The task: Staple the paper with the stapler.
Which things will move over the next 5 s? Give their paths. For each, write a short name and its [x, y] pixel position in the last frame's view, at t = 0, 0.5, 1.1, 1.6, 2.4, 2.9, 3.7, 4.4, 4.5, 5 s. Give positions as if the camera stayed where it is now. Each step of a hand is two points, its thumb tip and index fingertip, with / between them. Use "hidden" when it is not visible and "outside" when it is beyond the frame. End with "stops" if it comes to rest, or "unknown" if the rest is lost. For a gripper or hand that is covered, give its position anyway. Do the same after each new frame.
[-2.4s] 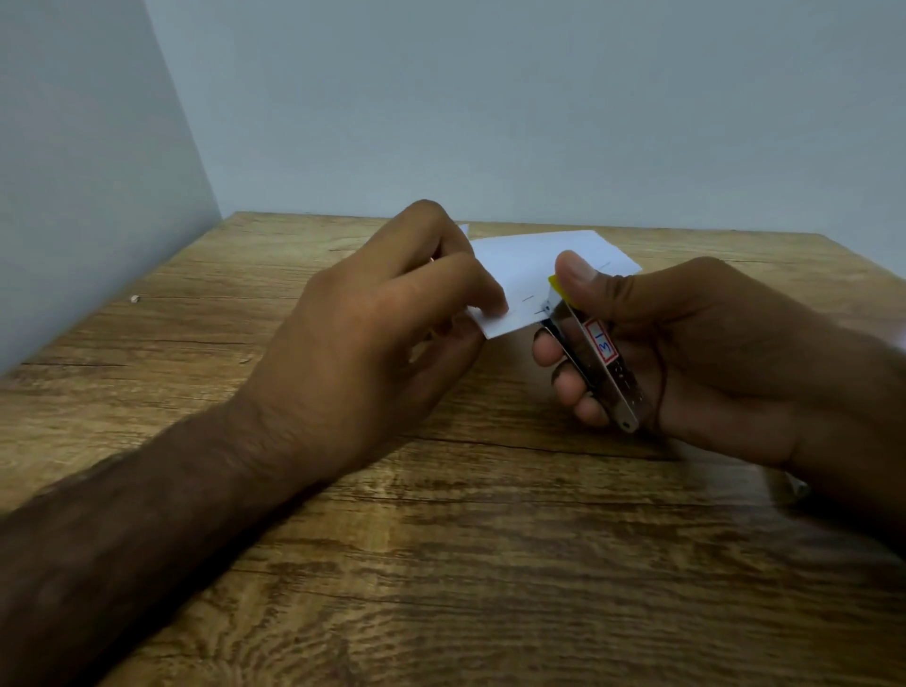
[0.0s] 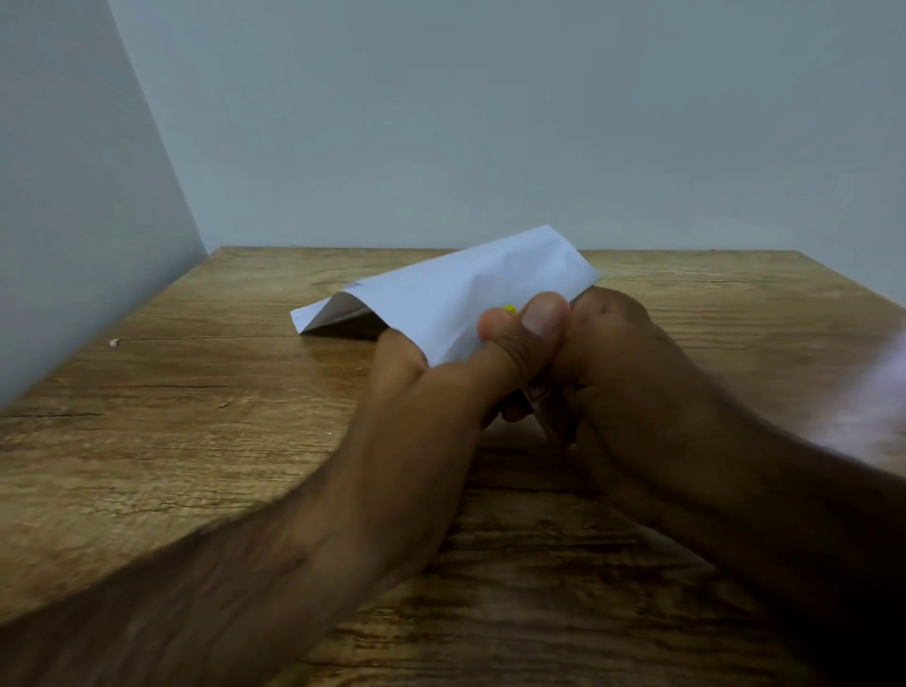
white paper envelope: hidden [461, 284] [410, 302] [395, 316] [407, 338] [407, 328] [398, 330] [401, 334] [404, 333] [424, 302]
metal stapler with yellow tips: [538, 390] [538, 379] [524, 367] [529, 370] [559, 380] [570, 386] [562, 385] [547, 472] [541, 482] [541, 502]
right hand: [484, 340]/[474, 354] [521, 298]/[468, 312] [478, 379]/[538, 275] [491, 394]/[496, 365] [507, 419]/[538, 401] [523, 412]/[526, 396] [505, 429]/[501, 390] [473, 575]/[483, 457] [484, 557]/[511, 491] [512, 326]/[564, 350]

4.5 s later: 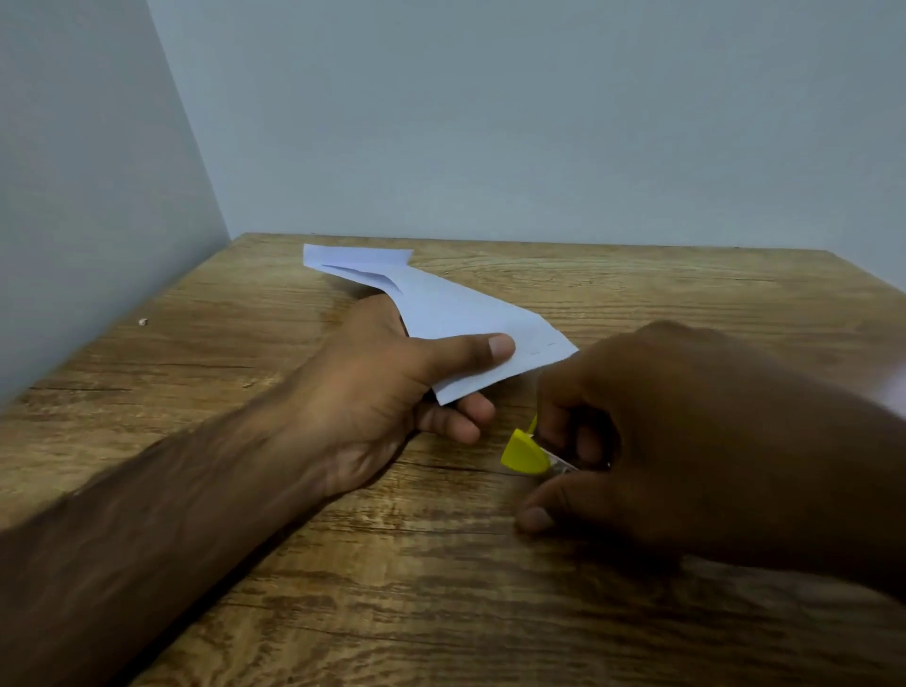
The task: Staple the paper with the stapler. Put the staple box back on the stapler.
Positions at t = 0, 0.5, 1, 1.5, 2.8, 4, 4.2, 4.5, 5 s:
white paper envelope: [439, 305] [442, 293] outside [868, 233] [898, 311] stops
metal stapler with yellow tips: [562, 466] [561, 485] stops
small blue staple box: [843, 512] [843, 512] [843, 512] [843, 512] [843, 512] [865, 507] [860, 510] [841, 505] [853, 515]
left hand: [503, 350]/[502, 338] [500, 335]/[506, 321] [791, 196]/[786, 132] [861, 312]/[800, 272] [809, 375]/[792, 365] outside/[871, 495] outside/[849, 494] [883, 551]/[822, 485] [856, 535]/[808, 492]
right hand: [516, 524]/[537, 469] [548, 301]/[594, 332] [820, 134]/[784, 121] outside [831, 298]/[831, 287] outside outside outside outside/[863, 503]

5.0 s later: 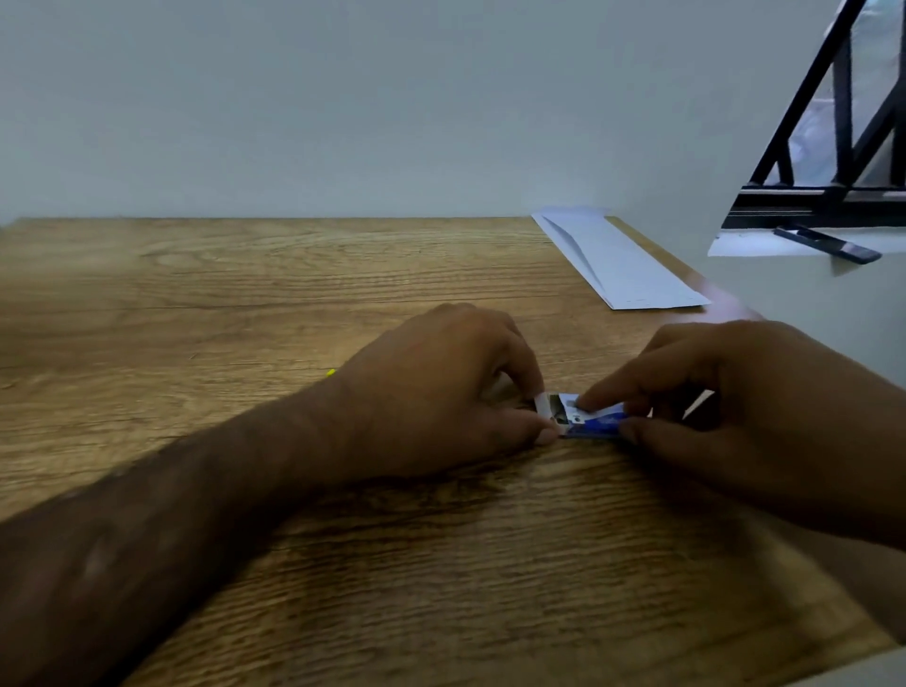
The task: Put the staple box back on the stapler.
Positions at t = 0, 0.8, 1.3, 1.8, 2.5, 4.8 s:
small blue staple box: [583, 416] [596, 415] [607, 416] [594, 416] [592, 414] [391, 366]
left hand: [565, 427]/[547, 404] [573, 430]/[556, 400] [559, 423]/[555, 377] [555, 425]/[555, 397] [554, 418]/[561, 401] [369, 387]/[373, 348]
right hand: [633, 445]/[553, 400] [598, 422]/[553, 377] [657, 458]/[588, 394] [608, 451]/[572, 400] [609, 450]/[560, 380] [396, 390]/[370, 354]

